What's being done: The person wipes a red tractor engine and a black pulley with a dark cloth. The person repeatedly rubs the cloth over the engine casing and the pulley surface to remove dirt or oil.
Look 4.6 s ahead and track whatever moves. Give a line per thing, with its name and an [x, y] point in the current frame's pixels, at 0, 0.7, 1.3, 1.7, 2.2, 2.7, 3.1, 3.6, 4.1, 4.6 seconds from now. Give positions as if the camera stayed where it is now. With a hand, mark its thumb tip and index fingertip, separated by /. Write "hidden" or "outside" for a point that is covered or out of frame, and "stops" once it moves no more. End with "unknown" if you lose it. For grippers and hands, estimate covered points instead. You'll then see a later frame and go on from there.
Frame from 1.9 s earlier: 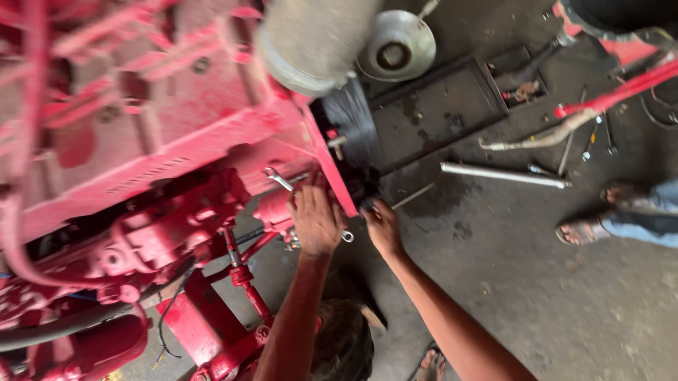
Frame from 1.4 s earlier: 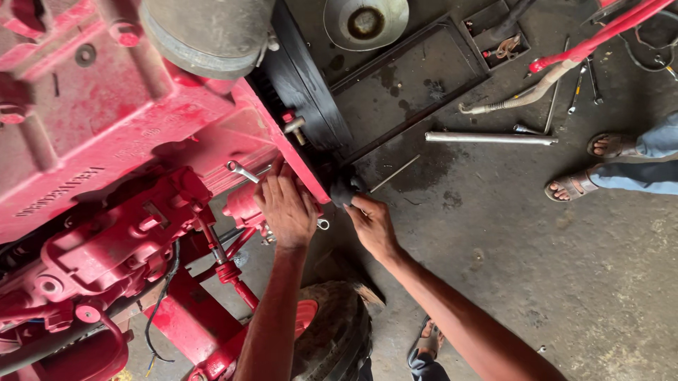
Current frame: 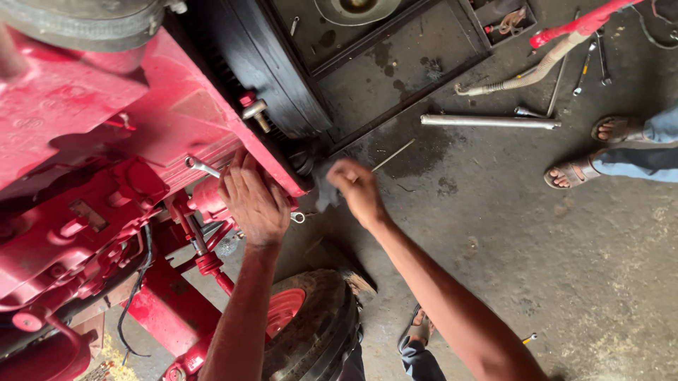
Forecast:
dark cloth rag: [328, 188] [301, 159] [299, 160] [321, 147] [316, 157] [311, 193] [337, 138] [296, 159] [336, 173] [368, 205]
right hand: [328, 177]/[327, 173] [303, 160]/[297, 146] [304, 164]/[299, 154] [329, 143]/[324, 142] [322, 153]/[321, 140] [323, 162]/[318, 155] [318, 163]/[318, 155] [301, 159]/[298, 152] [354, 163]/[353, 163] [373, 206]/[373, 195]

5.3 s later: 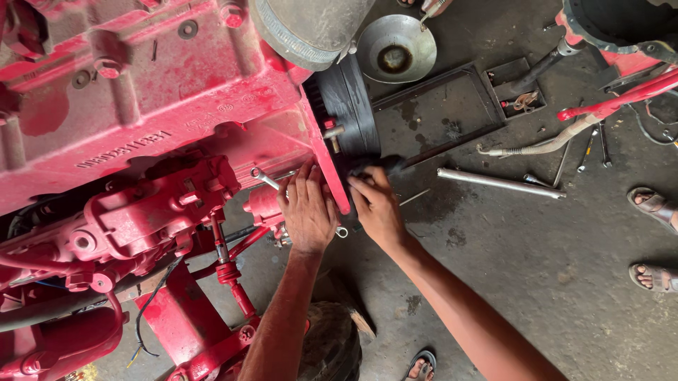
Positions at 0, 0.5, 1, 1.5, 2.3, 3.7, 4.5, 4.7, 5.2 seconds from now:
dark cloth rag: [369, 169] [366, 172] [357, 173] [363, 168] [360, 167] [352, 170] [347, 165] [347, 166] [354, 181]
right hand: [355, 186]/[354, 176] [368, 182]/[366, 171] [350, 171]/[351, 168] [355, 165]/[355, 165] [356, 175]/[356, 173] [350, 175]/[350, 169] [349, 177]/[348, 170] [348, 174]/[348, 168] [354, 174]/[357, 168]

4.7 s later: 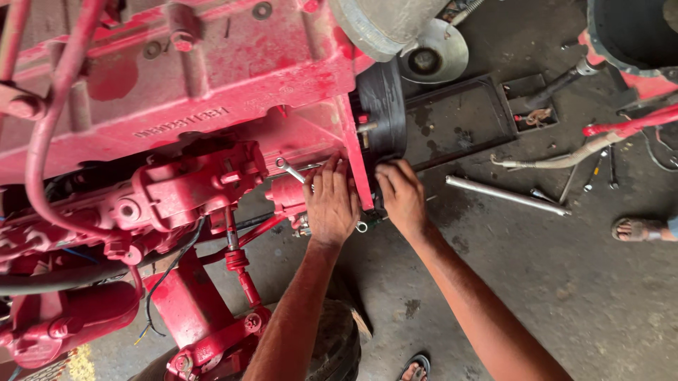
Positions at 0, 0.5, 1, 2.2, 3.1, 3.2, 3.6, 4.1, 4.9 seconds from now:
dark cloth rag: [381, 165] [385, 181] [387, 182] [383, 198] [378, 177] [375, 182] [397, 204] [376, 182] [376, 177]
right hand: [381, 173]/[382, 168] [385, 174]/[389, 168] [377, 176]/[383, 172] [374, 196]/[374, 192] [374, 180]/[371, 171] [375, 179]/[372, 170] [395, 177]/[393, 170] [375, 189]/[371, 182] [375, 184]/[374, 176]

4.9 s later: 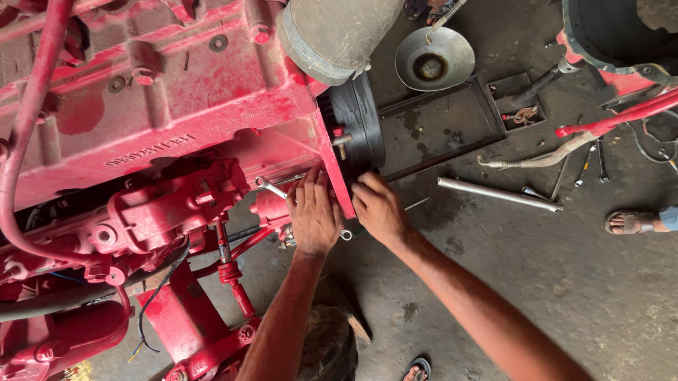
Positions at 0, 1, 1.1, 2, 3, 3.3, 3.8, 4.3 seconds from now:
dark cloth rag: [358, 182] [364, 199] [371, 182] [368, 193] [363, 218] [365, 207] [372, 185] [359, 209]
right hand: [358, 189]/[356, 181] [365, 196]/[366, 195] [367, 188]/[369, 187] [365, 186]/[367, 183] [367, 208]/[370, 209] [371, 188]/[375, 183] [378, 185]/[379, 180] [362, 203]/[361, 199]

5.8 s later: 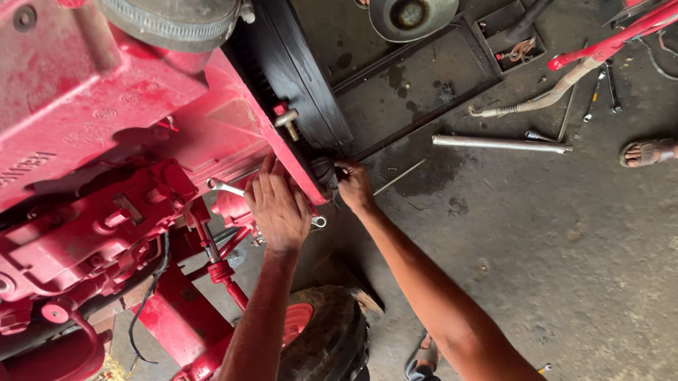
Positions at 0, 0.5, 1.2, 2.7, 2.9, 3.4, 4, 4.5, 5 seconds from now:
dark cloth rag: [337, 175] [369, 204] [399, 201] outside outside [321, 22] [367, 150] [369, 114] [358, 31]
left hand: [296, 185]/[279, 156] [293, 183]/[278, 155] [279, 207]/[258, 178] [317, 38]/[298, 1] [324, 35]/outside [329, 24]/outside [318, 29]/outside [305, 36]/outside [298, 39]/[272, 2]
right hand: [338, 169]/[330, 165] [376, 196]/[381, 196] [421, 181]/[419, 182] [330, 22]/[326, 9] outside [319, 23]/[317, 23] [363, 140]/[362, 135] [343, 72]/[339, 63] [380, 11]/[357, 12]

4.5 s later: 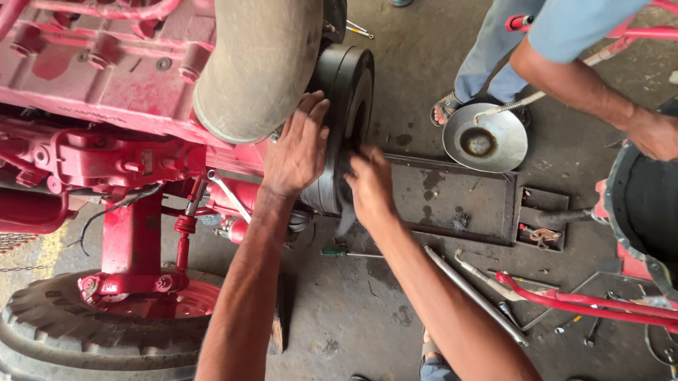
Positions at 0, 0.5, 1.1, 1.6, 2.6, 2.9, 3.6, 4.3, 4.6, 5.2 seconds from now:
dark cloth rag: [349, 201] [383, 141] [357, 121] [356, 153] [364, 123] [352, 131] [356, 129] [351, 138] [361, 119] [362, 120]
left hand: [324, 131]/[323, 101] [318, 130]/[316, 99] [325, 126]/[320, 96] [328, 127]/[321, 94] [334, 126]/[326, 93] [335, 128]/[328, 94] [341, 130]/[333, 96] [341, 144]/[336, 105] [344, 150]/[339, 115] [343, 151]/[337, 116]
right hand: [352, 161]/[355, 152] [405, 141]/[393, 128] [359, 123]/[364, 116] [359, 153]/[356, 144] [361, 128]/[357, 111] [351, 135]/[347, 125] [349, 139]/[341, 129] [354, 135]/[347, 134] [363, 134]/[360, 123] [368, 127]/[361, 120]

